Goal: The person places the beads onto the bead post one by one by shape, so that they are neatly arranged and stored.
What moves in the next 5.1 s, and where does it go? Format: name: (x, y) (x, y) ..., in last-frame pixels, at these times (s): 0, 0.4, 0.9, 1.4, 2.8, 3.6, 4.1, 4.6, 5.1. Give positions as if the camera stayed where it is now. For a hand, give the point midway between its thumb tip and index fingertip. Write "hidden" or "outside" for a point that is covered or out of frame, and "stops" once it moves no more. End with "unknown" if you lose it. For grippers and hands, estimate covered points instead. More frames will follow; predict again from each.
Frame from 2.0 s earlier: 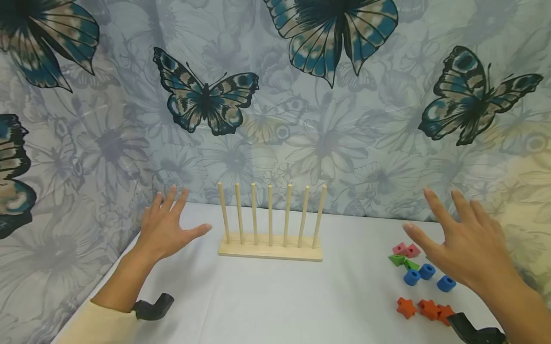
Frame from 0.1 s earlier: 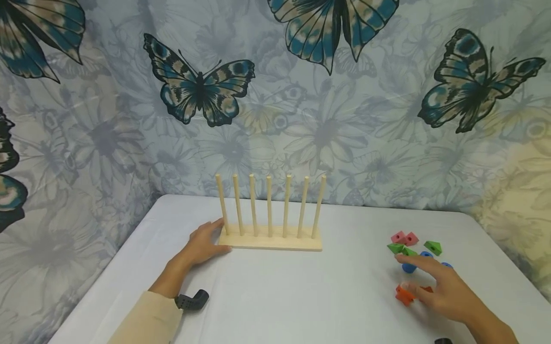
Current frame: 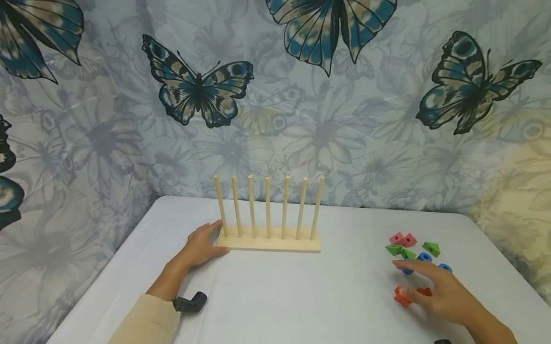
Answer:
orange star bead: (402, 296) (402, 296) (401, 288) (398, 286) (373, 246) (330, 195) (290, 172) (259, 158) (233, 158)
right hand: (405, 280) (406, 290) (402, 285) (398, 287) (376, 251) (333, 197) (293, 173) (259, 161) (235, 158)

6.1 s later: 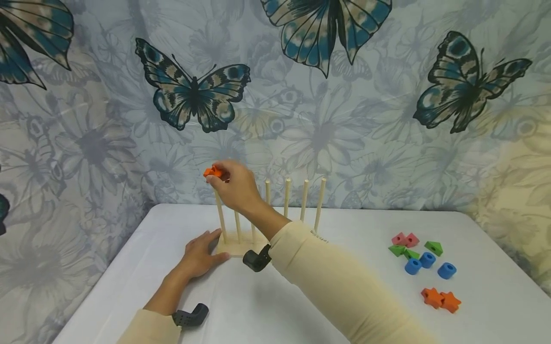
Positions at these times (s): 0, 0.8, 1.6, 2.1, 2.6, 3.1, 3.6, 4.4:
orange star bead: (213, 173) (216, 187) (220, 209) (223, 223) (224, 230) (225, 237) stops
right hand: (215, 172) (220, 182) (225, 209) (227, 223) (229, 232) (233, 238) (240, 233) (271, 238)

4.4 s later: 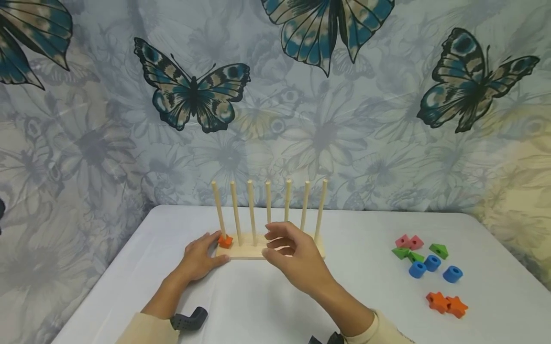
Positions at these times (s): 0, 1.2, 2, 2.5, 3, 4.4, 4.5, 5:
right hand: (271, 241) (370, 248) (421, 255) (447, 261) (457, 267) (439, 299) stops

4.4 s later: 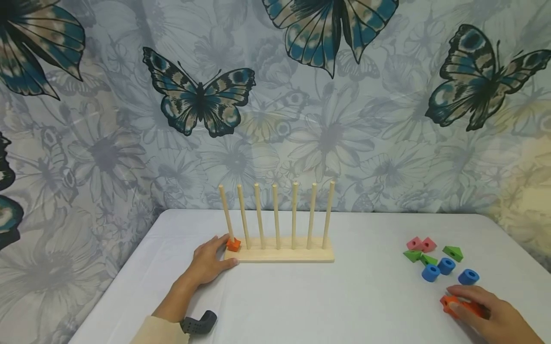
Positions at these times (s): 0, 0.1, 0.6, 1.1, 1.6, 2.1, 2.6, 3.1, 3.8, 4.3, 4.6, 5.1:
orange star bead: (450, 305) (450, 304) (449, 305) (457, 294) (465, 284) (456, 267) (432, 249) (397, 229) (341, 203) (298, 189) (286, 183) (275, 174)
right hand: (453, 303) (454, 304) (450, 305) (460, 298) (470, 282) (459, 267) (434, 247) (402, 231) (345, 207) (302, 193) (289, 187) (277, 177)

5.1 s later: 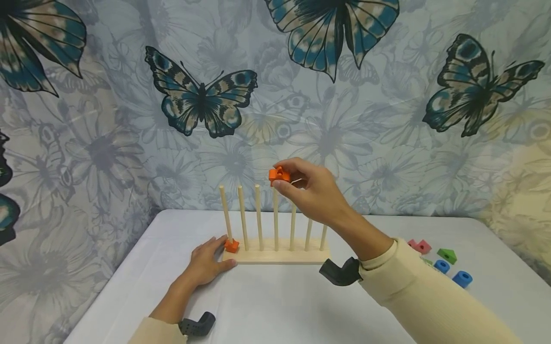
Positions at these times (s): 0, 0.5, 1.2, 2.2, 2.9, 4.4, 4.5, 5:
orange star bead: (279, 175) (245, 166) (219, 177) (224, 200) (228, 223) (230, 237) stops
right hand: (280, 178) (246, 165) (222, 175) (231, 194) (233, 222) (242, 226) (244, 223) (265, 224)

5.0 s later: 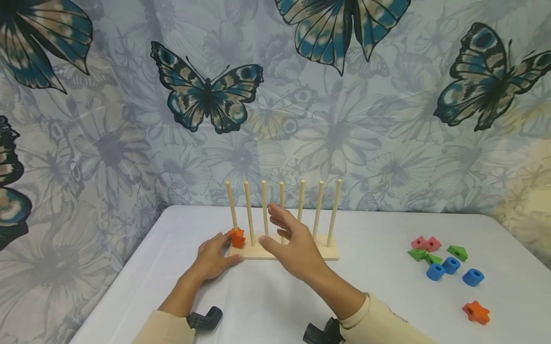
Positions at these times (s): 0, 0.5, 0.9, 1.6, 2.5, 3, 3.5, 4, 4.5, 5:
orange star bead: (476, 312) (476, 312) (476, 312) (476, 312) (476, 312) (474, 313) (470, 305) (465, 295) (459, 279) (429, 253)
right hand: (272, 221) (323, 230) (366, 231) (431, 247) (476, 278) (470, 301) unknown

